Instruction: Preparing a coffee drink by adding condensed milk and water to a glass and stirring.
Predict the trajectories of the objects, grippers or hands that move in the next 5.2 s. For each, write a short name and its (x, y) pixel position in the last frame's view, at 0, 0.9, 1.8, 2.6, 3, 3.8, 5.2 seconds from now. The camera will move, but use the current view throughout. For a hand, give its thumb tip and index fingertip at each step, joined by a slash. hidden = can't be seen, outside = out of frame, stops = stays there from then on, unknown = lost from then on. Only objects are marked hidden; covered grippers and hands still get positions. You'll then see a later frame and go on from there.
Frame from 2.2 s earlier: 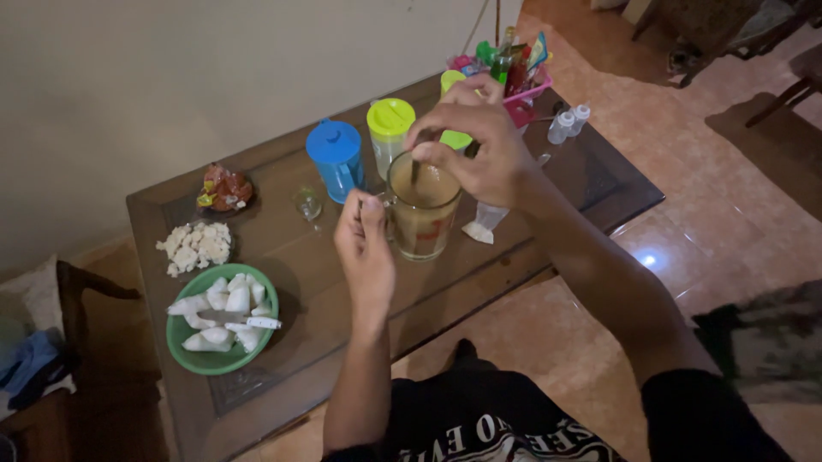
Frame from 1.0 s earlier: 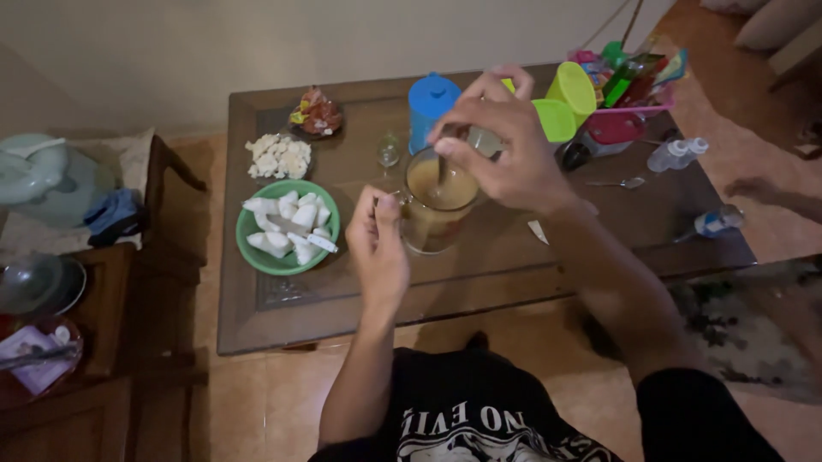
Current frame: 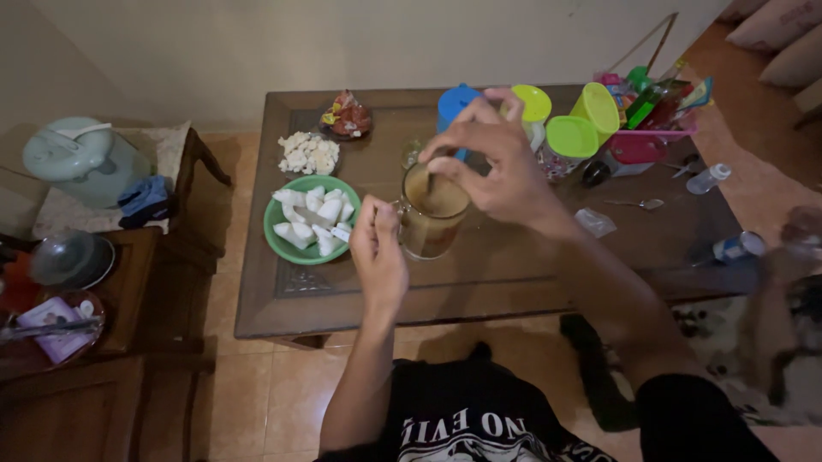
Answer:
glass mug of coffee: (433, 212) (420, 217) (460, 207) (443, 233) (437, 244) (434, 254) (442, 252)
metal stirring spoon: (430, 182) (423, 187) (463, 189) (449, 219) (439, 231) hidden hidden
left hand: (384, 206)/(392, 224) (372, 211)/(382, 231) (413, 200)/(419, 223) (417, 232)/(416, 246) (413, 248)/(413, 259) (414, 255)/(414, 266) (419, 258)/(416, 257)
right hand: (429, 170)/(429, 161) (416, 172)/(413, 168) (461, 183)/(458, 175) (453, 213)/(453, 208) (442, 225)/(443, 225) (434, 239)/(438, 237) (442, 237)/(447, 235)

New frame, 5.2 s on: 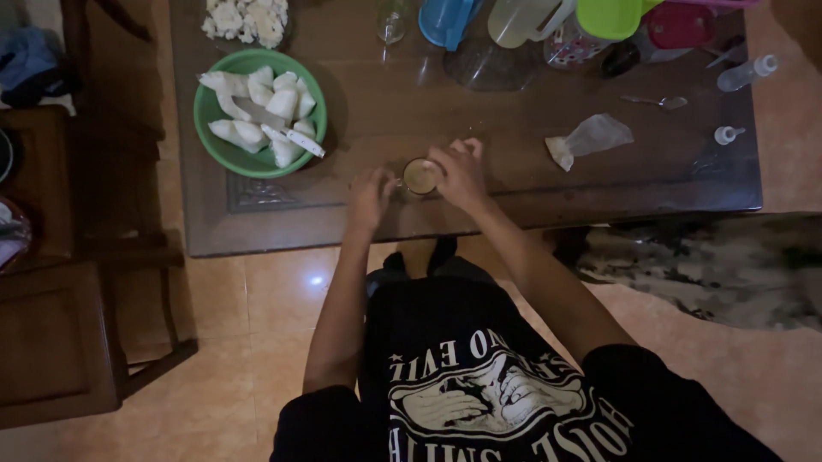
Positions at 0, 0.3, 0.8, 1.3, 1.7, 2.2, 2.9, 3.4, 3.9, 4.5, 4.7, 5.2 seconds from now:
left hand: (394, 182)/(390, 180) (360, 174)/(358, 173) (374, 187)/(375, 183) (382, 183)/(380, 183) (383, 184)/(382, 180) (389, 183)/(384, 174) (387, 185)/(385, 180) (387, 185)/(384, 180) (383, 184)/(377, 178) (412, 171)/(412, 161) (396, 165)/(394, 151) (393, 171)/(393, 168)
right hand: (424, 162)/(431, 160) (426, 163)/(432, 158) (430, 156)/(438, 147) (429, 159)/(430, 153) (422, 166)/(424, 162) (419, 168)/(426, 165) (419, 165)/(425, 164) (420, 169)/(424, 161) (417, 172)/(420, 166) (415, 178)/(422, 161) (448, 176)/(447, 156) (447, 180)/(443, 163)

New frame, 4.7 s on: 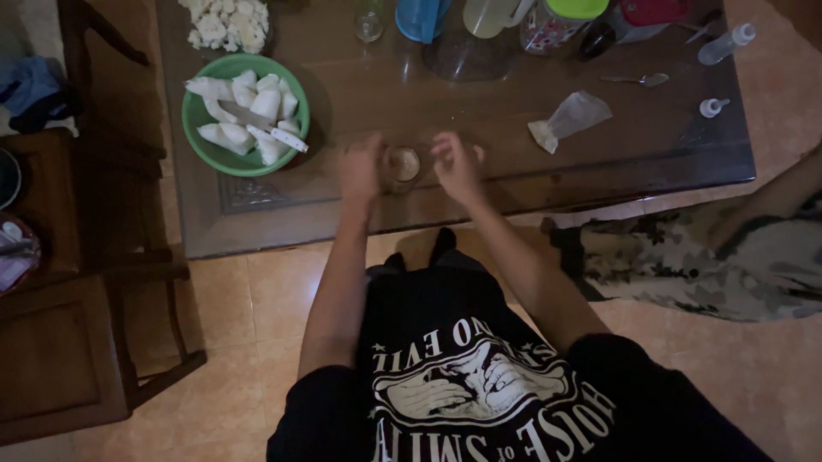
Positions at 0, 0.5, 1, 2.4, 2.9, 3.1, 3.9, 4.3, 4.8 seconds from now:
left hand: (387, 155)/(384, 141) (384, 161)/(384, 157) (387, 155)/(387, 150) (402, 178)/(399, 151) (394, 171)/(382, 139) (386, 154)/(377, 142) (401, 153)/(401, 145) (371, 169)/(367, 160) (379, 171)/(374, 170)
right hand: (439, 161)/(436, 142) (438, 166)/(433, 149) (438, 166)/(432, 152) (440, 158)/(434, 145) (440, 158)/(433, 147) (438, 162)/(431, 151) (412, 152)/(411, 150) (419, 154)/(426, 143) (401, 157)/(407, 154)

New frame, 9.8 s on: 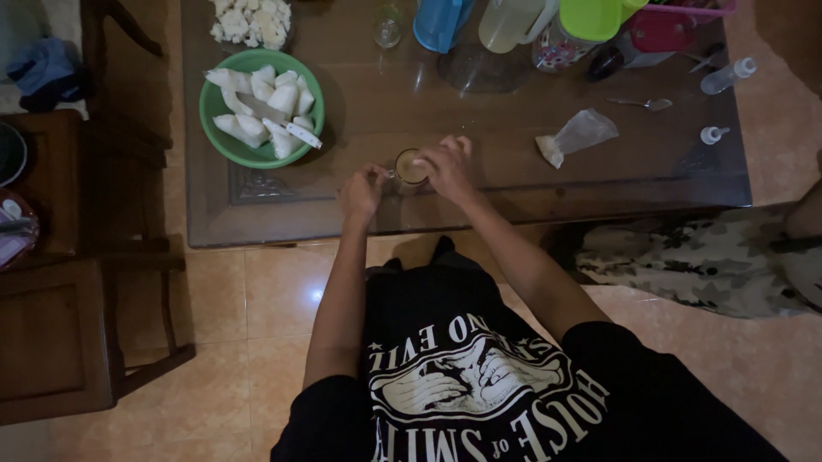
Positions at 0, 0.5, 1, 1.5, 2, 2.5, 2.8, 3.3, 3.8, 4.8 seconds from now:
glass mug of coffee: (411, 169) (409, 172) (408, 168) (407, 167) (406, 166) (407, 167) (406, 168) (407, 170) (407, 169) (417, 110)
left hand: (384, 174)/(383, 174) (382, 179)/(381, 176) (382, 179)/(380, 178) (385, 179)/(381, 178) (383, 180)/(381, 178) (383, 181)/(382, 181) (384, 180)/(379, 180) (385, 181)/(382, 178) (385, 179)/(387, 185) (375, 100)/(382, 116)
right hand: (413, 161)/(417, 160) (410, 167)/(412, 164) (410, 162)/(409, 160) (407, 162)/(411, 158) (405, 161)/(408, 157) (405, 162)/(409, 158) (404, 164)/(409, 157) (408, 163)/(411, 160) (411, 160)/(416, 158) (417, 81)/(419, 68)

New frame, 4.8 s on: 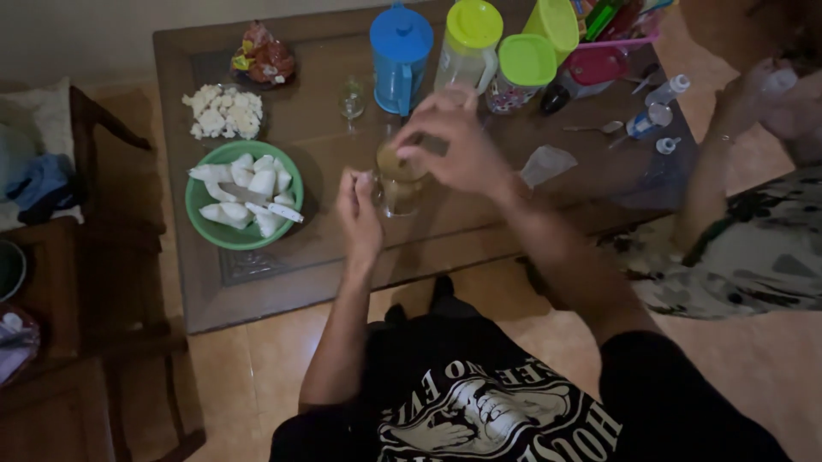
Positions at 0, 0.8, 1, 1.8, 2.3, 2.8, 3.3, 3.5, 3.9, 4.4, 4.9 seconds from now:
glass mug of coffee: (401, 177) (458, 167) (454, 175) (454, 177) (462, 182) (449, 193) (433, 197) (427, 196) (445, 192) (462, 197) (470, 196)
metal stirring spoon: (402, 162) (478, 129) (486, 141) (481, 148) (487, 163) (472, 173) (461, 179) (463, 167) (481, 186) (492, 176) (502, 179)
left hand: (363, 176)/(371, 187) (394, 143)/(404, 169) (387, 141)/(396, 171) (368, 139)/(379, 178) (373, 145)/(387, 184) (373, 156)/(384, 179) (365, 173)/(382, 172) (358, 174)/(370, 172) (376, 169)/(391, 165) (391, 171)/(402, 160) (411, 163)/(416, 190)
right hand: (397, 158)/(397, 147) (472, 105)/(474, 93) (484, 114)/(485, 107) (482, 120)/(489, 111) (487, 143)/(491, 132) (469, 154)/(472, 148) (465, 172)/(468, 162) (466, 156)/(468, 145) (478, 173)/(482, 165) (486, 164)/(487, 155) (491, 158)/(487, 152)

